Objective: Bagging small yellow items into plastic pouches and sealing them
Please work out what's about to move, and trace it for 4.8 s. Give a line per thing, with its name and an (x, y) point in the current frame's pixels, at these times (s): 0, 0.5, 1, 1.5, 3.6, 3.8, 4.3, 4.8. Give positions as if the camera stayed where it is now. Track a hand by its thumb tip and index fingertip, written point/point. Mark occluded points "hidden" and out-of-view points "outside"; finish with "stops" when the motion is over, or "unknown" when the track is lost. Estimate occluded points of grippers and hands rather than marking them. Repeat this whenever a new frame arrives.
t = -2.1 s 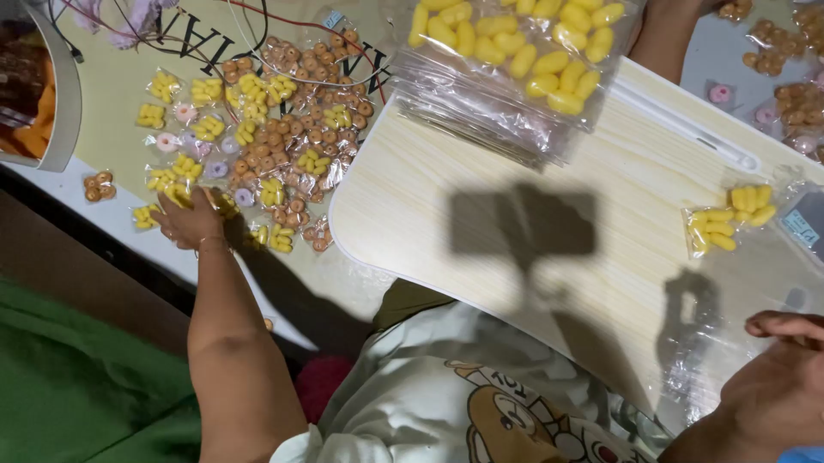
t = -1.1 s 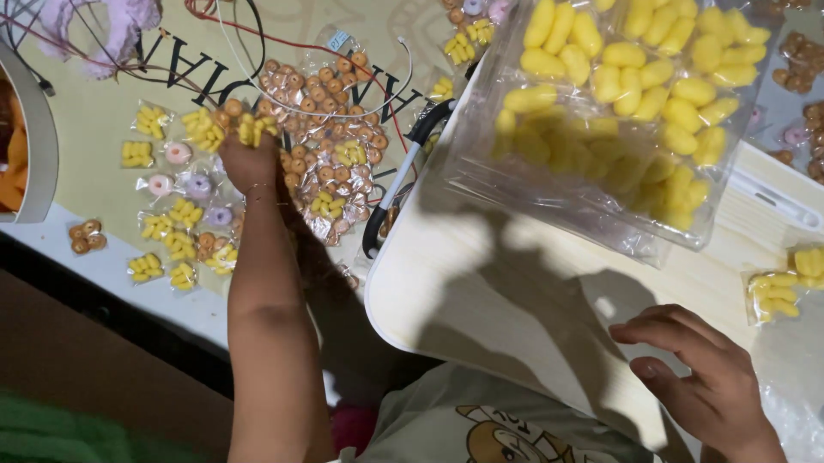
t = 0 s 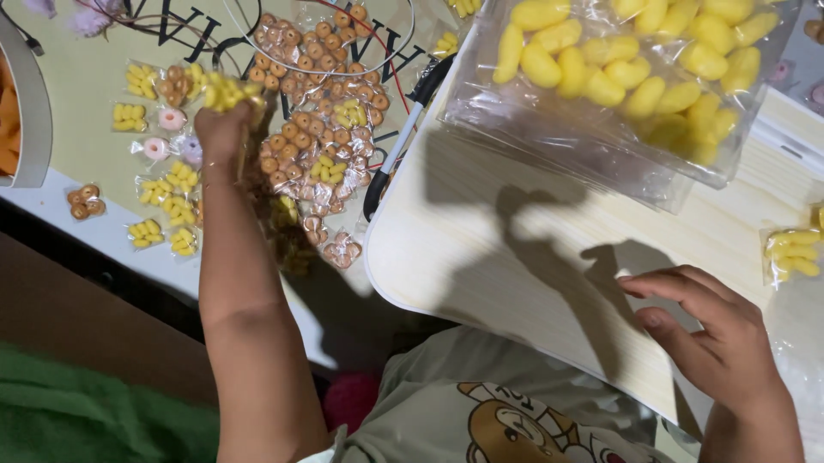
bunch of yellow bead packets: (229, 93) (183, 119) (302, 116) (288, 95) (640, 269) stops
small packets of yellow beads: (349, 113) (349, 113) (349, 113) (349, 113) (323, 117) (315, 153) (283, 131) (496, 262)
left hand: (250, 108)/(245, 112) (197, 137)/(175, 119) (310, 133)/(306, 122) (310, 111)/(289, 103) (331, 106)/(320, 108) (333, 159)/(314, 146) (301, 131)/(284, 122) (483, 272)/(474, 255)
right hand: (642, 312)/(628, 282) (645, 312)/(632, 285) (632, 315)/(621, 283) (650, 312)/(634, 283) outside (821, 308)/outside unknown

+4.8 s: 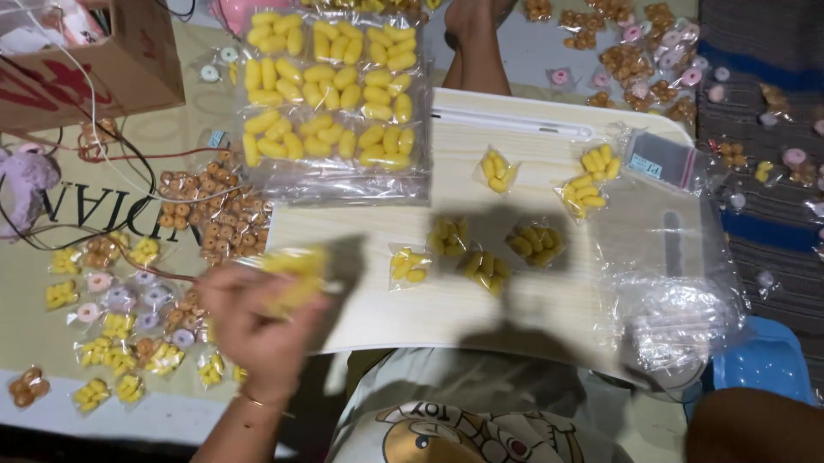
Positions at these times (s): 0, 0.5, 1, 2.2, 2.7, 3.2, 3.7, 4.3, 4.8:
large clear plastic pouch: (669, 277) (669, 277) (669, 277) (669, 277) (669, 277) (636, 272) (640, 272) (638, 271) (634, 257)
bunch of yellow bead packets: (470, 255) (474, 251) (478, 251) (477, 192) stops
small packet of yellow beads: (582, 195) (582, 195) (540, 196) (564, 182) stops
small packet of yellow beads: (599, 162) (599, 162) (540, 171) (541, 132) stops
small packets of yellow beads: (294, 277) (489, 259) (469, 275) (504, 158) stops
left hand: (319, 292)/(296, 280) (501, 281)/(501, 226) (468, 310)/(489, 271) (479, 340)/(500, 303) (476, 353)/(487, 322) (475, 353)/(485, 319) (538, 360)/(563, 322) (558, 342)/(582, 298) (557, 347)/(578, 306)
right hand: (813, 339)/(801, 282) (646, 192)/(652, 169) (526, 217)/(540, 161) (632, 233)/(640, 195) (682, 275)/(703, 249) (698, 260)/(708, 250) (643, 286)/(661, 261) (640, 270)/(632, 263) (636, 261)/(634, 257)

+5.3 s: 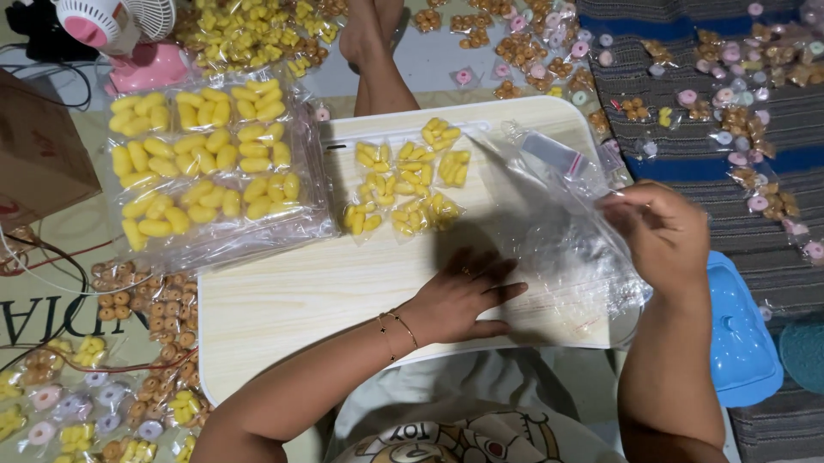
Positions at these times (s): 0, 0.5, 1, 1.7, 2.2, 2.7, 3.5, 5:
large clear plastic pouch: (566, 212) (642, 167) (584, 286) (572, 291) (472, 253) (457, 248) (429, 290) (403, 299)
left hand: (507, 332)/(521, 287) (513, 322)/(521, 263) (484, 234)/(482, 204) (438, 290)/(445, 280) (371, 280)/(362, 272) (382, 291)/(345, 268) (349, 312)/(332, 284) (452, 313)/(444, 269)
right hand: (610, 204)/(608, 205) (727, 218)/(694, 220) (617, 335)/(538, 271) (650, 225)/(596, 247) (556, 225)/(551, 203) (555, 217)/(558, 209) (510, 265)/(504, 238) (483, 291)/(482, 304)

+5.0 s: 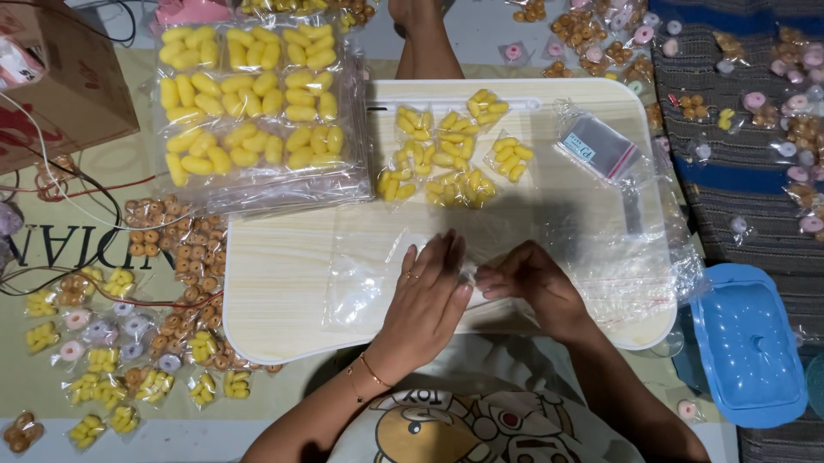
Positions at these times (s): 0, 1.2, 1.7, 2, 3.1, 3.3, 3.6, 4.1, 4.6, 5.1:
large clear plastic pouch: (425, 270) (453, 257) (442, 249) (444, 252) (431, 238) stops
small packet of yellow beads: (413, 122) (413, 122) (413, 122) (413, 122) (452, 168) (453, 260) (455, 268) (455, 262) (464, 270) (458, 271)
bunch of yellow bead packets: (431, 176) (427, 174) (437, 178) (469, 174) (487, 181) stops
small packets of yellow beads: (455, 139) (455, 139) (459, 129) (491, 125) (504, 131) stops
left hand: (470, 291)/(467, 247) (432, 303)/(451, 279) (453, 314)/(456, 280) (437, 307)/(452, 276) (444, 288)/(435, 237) (447, 278)/(446, 251) (443, 279)/(445, 260) (442, 276)/(444, 258) (463, 280)/(462, 263) (458, 278)/(454, 260)
right hand: (505, 274)/(501, 287) (451, 209)/(439, 194) (411, 207)/(399, 186) (449, 199)/(439, 177) (440, 190)/(439, 156) (453, 280)/(445, 233) (486, 286)/(477, 235) (522, 277)/(523, 228) (480, 278)/(480, 261) (467, 293)/(468, 257)

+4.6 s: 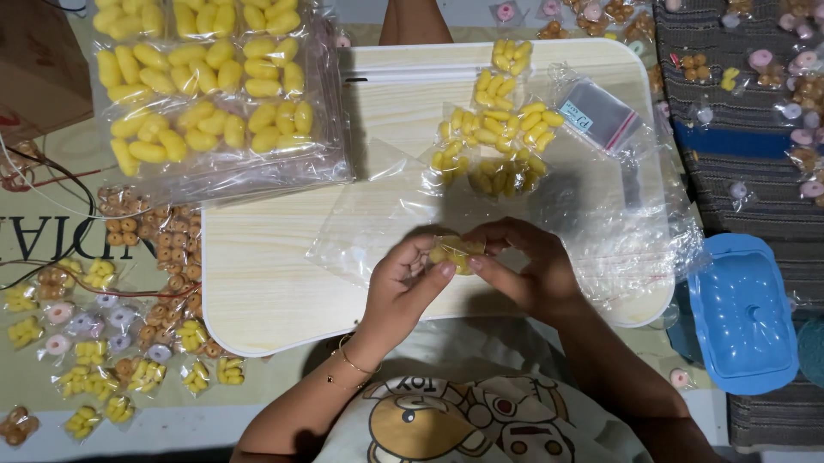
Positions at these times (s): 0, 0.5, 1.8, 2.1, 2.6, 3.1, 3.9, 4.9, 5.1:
large clear plastic pouch: (412, 225) (412, 225) (419, 237) (417, 237) (420, 239) (418, 234) (430, 238) (431, 242) (436, 244)
small packet of yellow beads: (455, 253) (448, 254) (555, 208) (557, 211) (546, 251) (554, 269) hidden (470, 272) (473, 269)
left hand: (453, 264)/(452, 246) (448, 261)/(444, 242) (497, 299)/(485, 245) (487, 294)/(487, 247) (485, 290)/(491, 251) (468, 272)/(487, 241) (481, 291)/(500, 249) (423, 269)/(423, 224) (424, 268)/(422, 224)
right hand: (471, 261)/(471, 242) (459, 277)/(459, 238) (573, 207)/(611, 190) (586, 210)/(592, 201) (577, 250)/(568, 239) (582, 271)/(568, 258) (477, 297)/(466, 269) (491, 297)/(473, 280) (477, 332)/(475, 287)

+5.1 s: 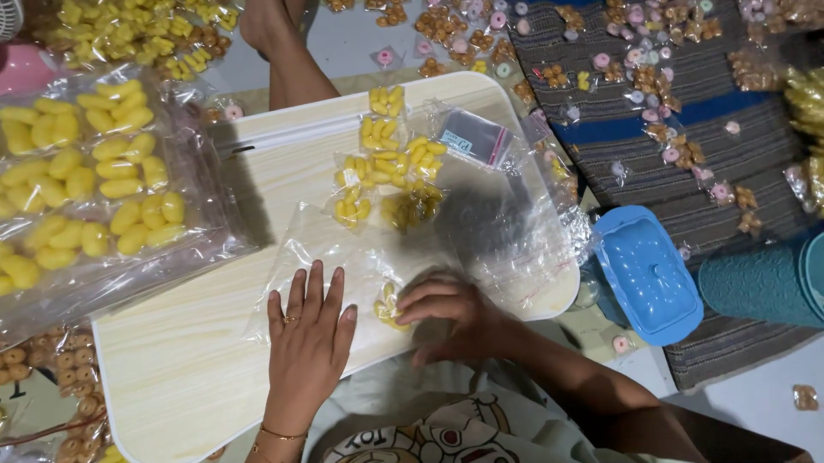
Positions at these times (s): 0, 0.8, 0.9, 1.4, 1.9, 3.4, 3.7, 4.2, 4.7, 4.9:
large clear plastic pouch: (354, 289) (352, 290) (347, 285) (348, 286) (348, 294) (364, 305) (369, 296) (368, 299) (364, 291) (360, 291)
small packet of yellow beads: (390, 306) (367, 292) (354, 283) (363, 289) (324, 262) (315, 236) stops
left hand: (350, 315)/(339, 272) (355, 315)/(339, 271) (355, 314)/(337, 270) (345, 326)/(309, 279) (347, 329)/(311, 282) (344, 332)/(312, 285) (345, 333)/(314, 285) (344, 333)/(312, 287) (345, 331)/(313, 283) (340, 317)/(295, 268)
right hand: (409, 366)/(398, 322) (379, 330)/(362, 301) (370, 331)/(349, 295) (386, 322)/(376, 301) (356, 331)/(334, 288) (342, 307)/(322, 258) stops

